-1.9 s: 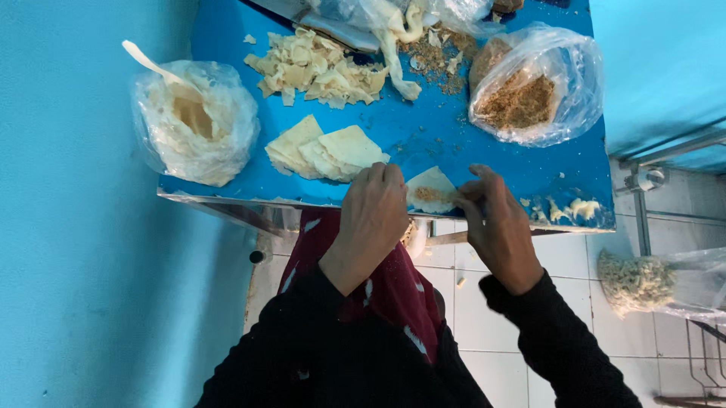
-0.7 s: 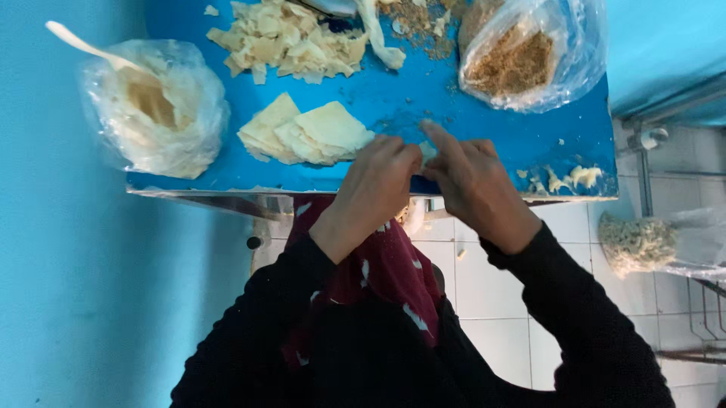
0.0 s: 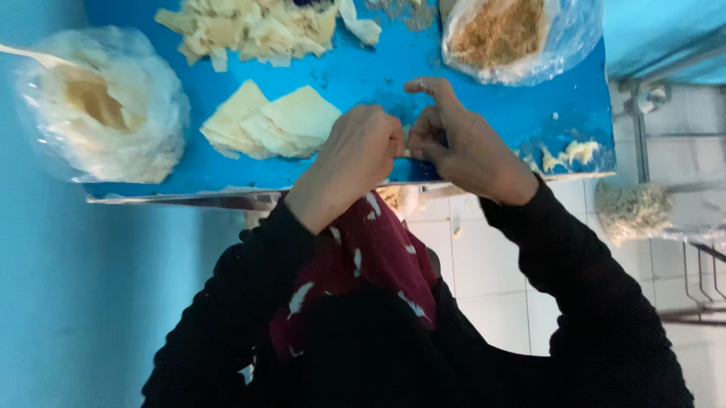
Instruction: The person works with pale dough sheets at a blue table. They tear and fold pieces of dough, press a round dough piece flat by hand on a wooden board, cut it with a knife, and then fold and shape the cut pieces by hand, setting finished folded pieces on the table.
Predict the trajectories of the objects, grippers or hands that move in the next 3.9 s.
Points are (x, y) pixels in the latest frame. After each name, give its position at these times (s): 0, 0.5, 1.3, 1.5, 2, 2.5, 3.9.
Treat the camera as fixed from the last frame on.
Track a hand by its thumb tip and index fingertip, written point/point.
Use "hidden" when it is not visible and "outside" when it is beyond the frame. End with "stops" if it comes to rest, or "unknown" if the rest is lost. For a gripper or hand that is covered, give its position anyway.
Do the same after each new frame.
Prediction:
pale dough wrapper: (406, 152) (404, 125) (398, 118) (433, 84) (448, 70) stops
pale dough wrapper: (303, 116) (303, 116) (303, 116) (303, 116) (318, 70) (400, 137) (407, 140)
left hand: (392, 144)/(395, 146) (391, 152)/(391, 143) (353, 144)/(341, 111) (316, 157)/(309, 126) (328, 148)/(308, 106) (376, 182)/(388, 150) (379, 186)/(398, 159)
right hand: (417, 150)/(412, 91) (420, 141)/(420, 102) (418, 125)/(417, 71) (438, 93)/(432, 34) (351, 67)/(350, 17) (450, 170)/(439, 143) (470, 150)/(424, 128)

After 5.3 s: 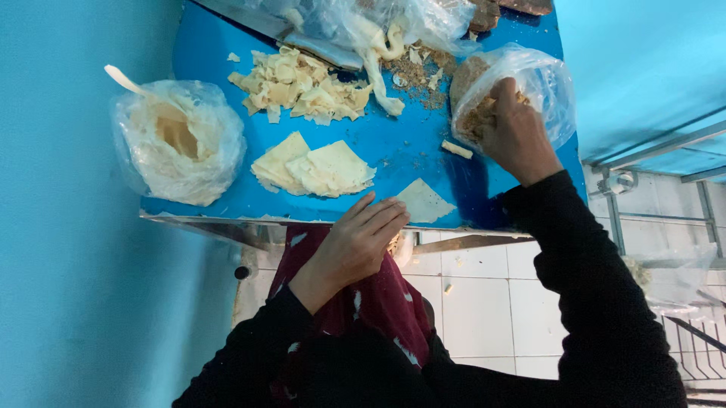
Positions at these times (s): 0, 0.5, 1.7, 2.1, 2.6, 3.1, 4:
left hand: (390, 234)/(406, 216) (393, 214)/(390, 200) (403, 207)/(405, 200) (402, 218)/(413, 208) (407, 203)/(412, 193) (411, 191)/(408, 190) (406, 222)/(404, 194)
right hand: (489, 121)/(499, 95) (494, 122)/(516, 94) (455, 201)/(454, 167) (437, 215)/(441, 178) (424, 197)/(421, 151) (425, 197)/(427, 155) (439, 217)/(430, 187)

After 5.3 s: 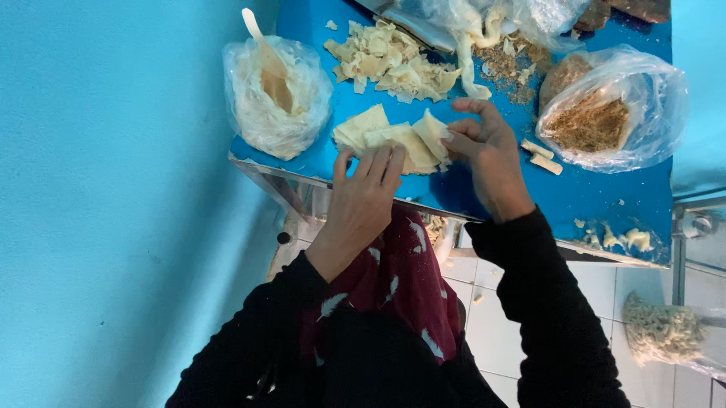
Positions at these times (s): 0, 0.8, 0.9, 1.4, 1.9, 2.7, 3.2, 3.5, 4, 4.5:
pale dough wrapper: (432, 134) (466, 171) (472, 177) (487, 196) (486, 204) (473, 206) stops
pale dough wrapper: (406, 147) (439, 173) (422, 162) (409, 154) stops
left hand: (399, 178)/(400, 147) (424, 162)/(430, 159) (405, 151)/(411, 147) (440, 212)/(459, 195) (449, 234)/(468, 220) (437, 224)/(453, 213) stops
right hand: (448, 136)/(457, 105) (477, 173)/(500, 148) (496, 170)/(512, 147) (514, 219)/(519, 195) (684, 306)/(645, 266) (662, 261)/(631, 239) (507, 204)/(468, 179) (513, 204)/(497, 188) (631, 144)/(624, 121) (583, 145)/(603, 115)

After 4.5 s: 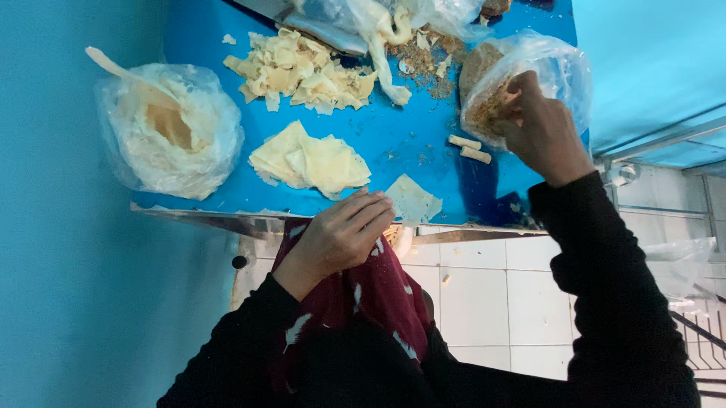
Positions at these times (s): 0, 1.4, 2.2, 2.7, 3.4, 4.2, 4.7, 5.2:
pale dough wrapper: (412, 201) (407, 192) (405, 190) (405, 191) (407, 190) (406, 183) (408, 187) (401, 190)
left hand: (380, 222)/(389, 209) (383, 200)/(374, 196) (393, 214)/(400, 197) (396, 215)/(400, 199) (392, 206)/(398, 193) (392, 206)/(395, 197) (394, 191)/(394, 180) (388, 214)/(391, 203)
right hand: (502, 123)/(515, 92) (435, 199)/(435, 172) (432, 196)/(427, 156) (426, 193)/(410, 162) (418, 224)/(418, 178) (415, 205)/(415, 174) (415, 194)/(413, 154) (418, 202)/(421, 165)

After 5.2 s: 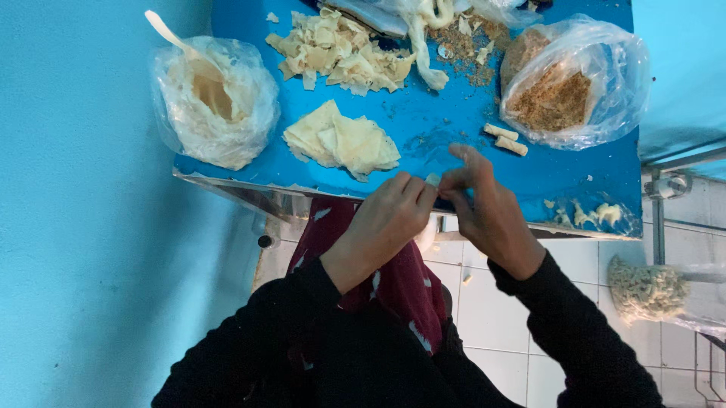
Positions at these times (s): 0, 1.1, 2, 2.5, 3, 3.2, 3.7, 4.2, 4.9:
pale dough wrapper: (433, 181) (515, 135) stops
pale dough wrapper: (364, 144) (368, 142) (448, 175) (446, 192) (445, 194) (447, 187) stops
left hand: (418, 205)/(421, 194) (354, 139)/(348, 137) (419, 178)/(407, 143) (409, 216)/(424, 200) (408, 216)/(426, 202) (405, 216)/(427, 198) (418, 217)/(433, 198) (414, 214)/(434, 195) (416, 218)/(432, 201)
right hand: (450, 195)/(457, 157) (519, 136)/(527, 106) (463, 170)/(492, 108) (659, 253)/(627, 214) (658, 254)/(638, 236) (594, 218)/(555, 194) (477, 184)/(444, 158) (546, 185)/(519, 168) (575, 120)/(584, 85)

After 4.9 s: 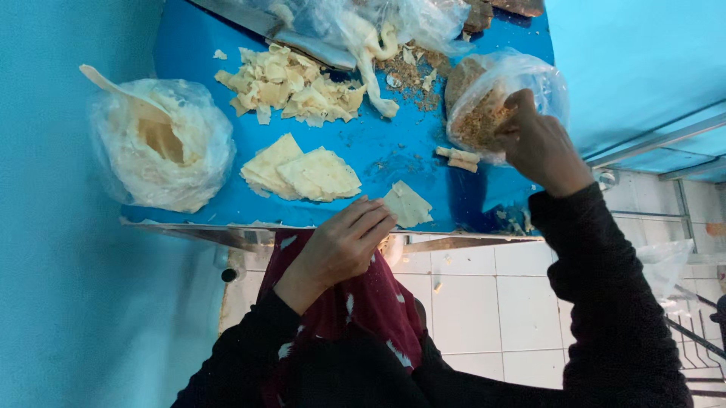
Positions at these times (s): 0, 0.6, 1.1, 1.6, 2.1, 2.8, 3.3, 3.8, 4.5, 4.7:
pale dough wrapper: (406, 205) (401, 202) (395, 200) (403, 199) (406, 198) (402, 193) (393, 188) (399, 198) (398, 187) (400, 196)
left hand: (377, 237)/(391, 219) (381, 212)/(368, 202) (375, 207)/(367, 203) (383, 203)/(373, 202) (385, 211)/(397, 200) (389, 209)/(394, 202) (390, 213)/(394, 200) (395, 196)/(391, 195) (387, 205)/(388, 197) (386, 188)/(385, 190)
right hand: (508, 136)/(511, 106) (472, 147)/(489, 113) (418, 213)/(403, 181) (431, 198)/(434, 156) (433, 193)/(429, 150) (423, 222)/(417, 174) (409, 198)/(400, 154) (408, 202)/(402, 159) (410, 201)/(406, 173) (411, 191)/(402, 149)

